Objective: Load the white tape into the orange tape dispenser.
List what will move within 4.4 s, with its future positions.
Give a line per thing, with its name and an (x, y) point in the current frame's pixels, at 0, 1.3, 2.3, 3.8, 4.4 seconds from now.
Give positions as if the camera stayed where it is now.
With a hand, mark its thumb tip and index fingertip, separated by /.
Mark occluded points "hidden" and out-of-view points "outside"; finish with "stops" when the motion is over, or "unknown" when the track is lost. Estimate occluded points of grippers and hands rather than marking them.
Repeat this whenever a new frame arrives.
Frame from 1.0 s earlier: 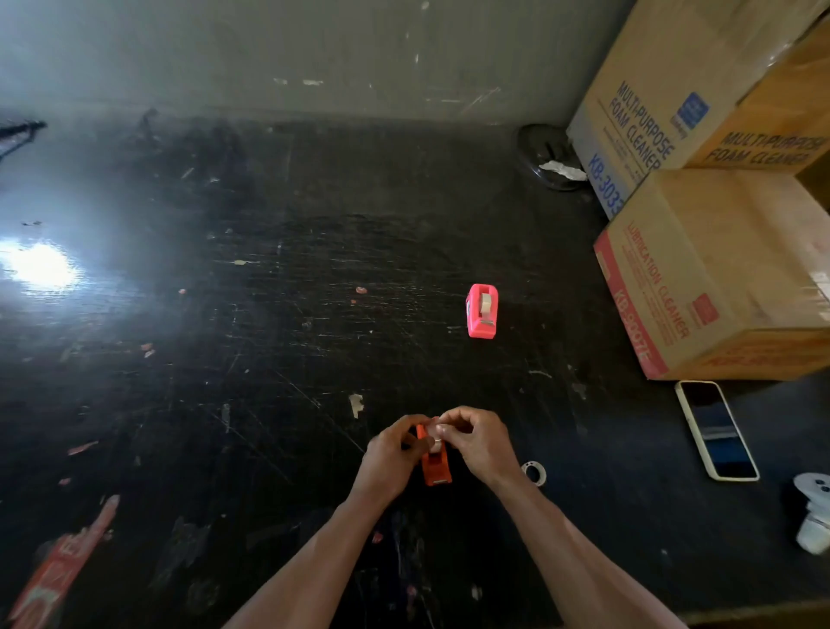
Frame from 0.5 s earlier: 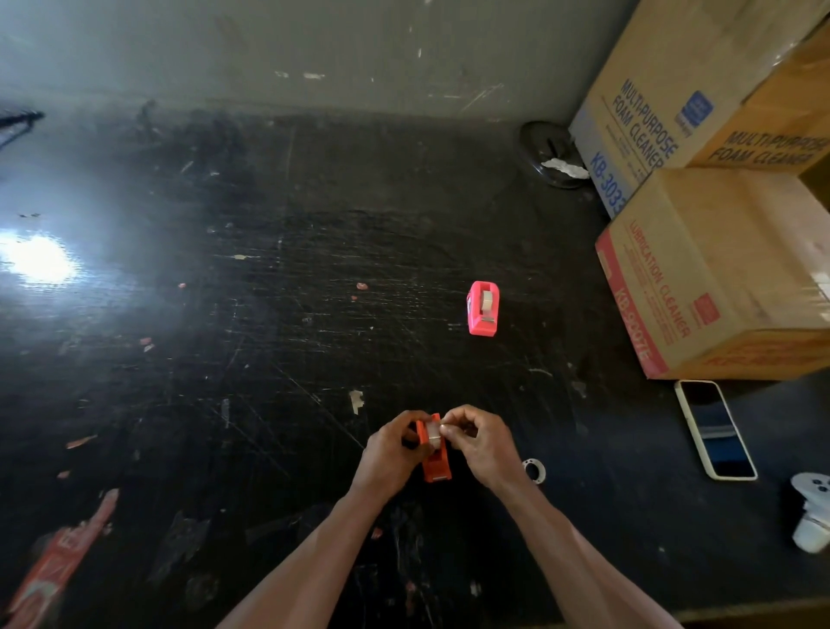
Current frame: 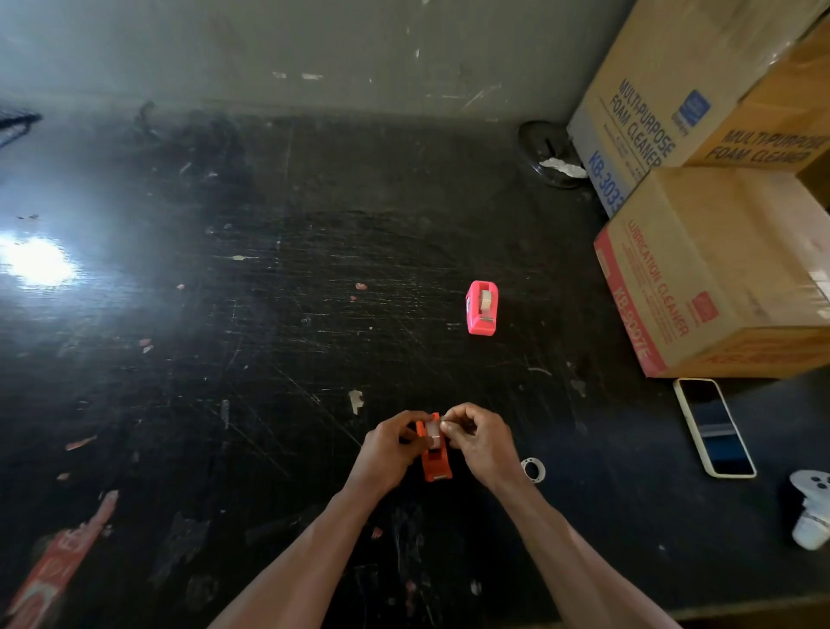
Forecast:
right hand: (443, 426)/(440, 423) (449, 424)/(446, 420) (448, 452)/(443, 447) (463, 496)/(444, 479) (432, 489)/(467, 444)

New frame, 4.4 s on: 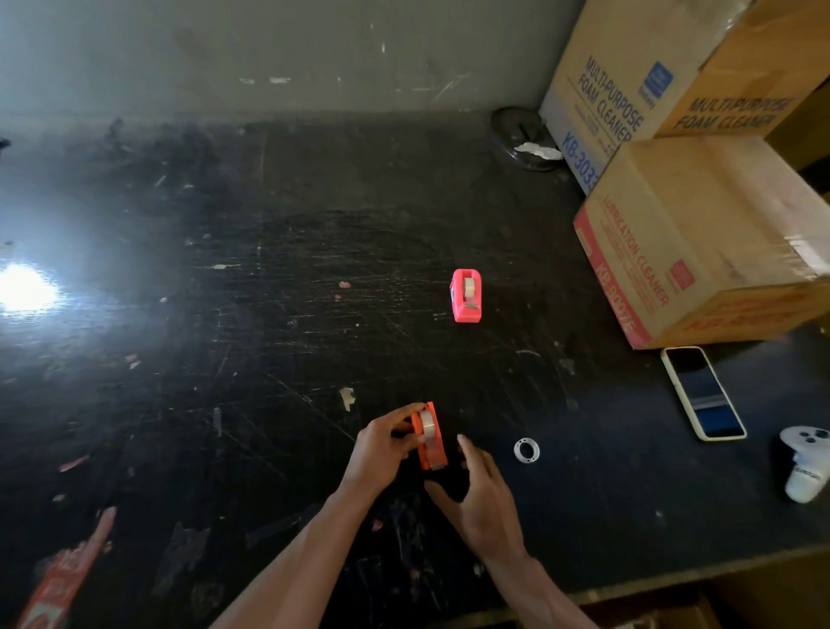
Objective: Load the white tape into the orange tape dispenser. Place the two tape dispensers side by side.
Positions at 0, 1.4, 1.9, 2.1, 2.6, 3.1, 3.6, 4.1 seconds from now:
orange tape dispenser with tape: (429, 437) (424, 309) (420, 297) stops
small yellow-patterned tape roll: hidden (374, 436) (374, 436) (374, 436) (374, 436) (377, 438) (406, 373) (420, 345)
small white tape roll: (527, 450) (527, 450) (527, 450) (527, 450) (527, 450) (526, 452) (480, 368) (460, 344)
left hand: (418, 437)/(420, 401) (392, 374)/(364, 334) (392, 370)/(364, 330) (385, 367)/(360, 334) (392, 497)/(338, 451) (395, 455)/(360, 422) (416, 381)/(397, 361) (430, 353)/(411, 333)
right hand: (427, 477)/(459, 430) (410, 324)/(428, 322) (396, 312)/(434, 302) (401, 351)/(443, 329) (476, 519)/(522, 469) (518, 466)/(529, 439) (475, 381)/(479, 362) (455, 353)/(461, 333)

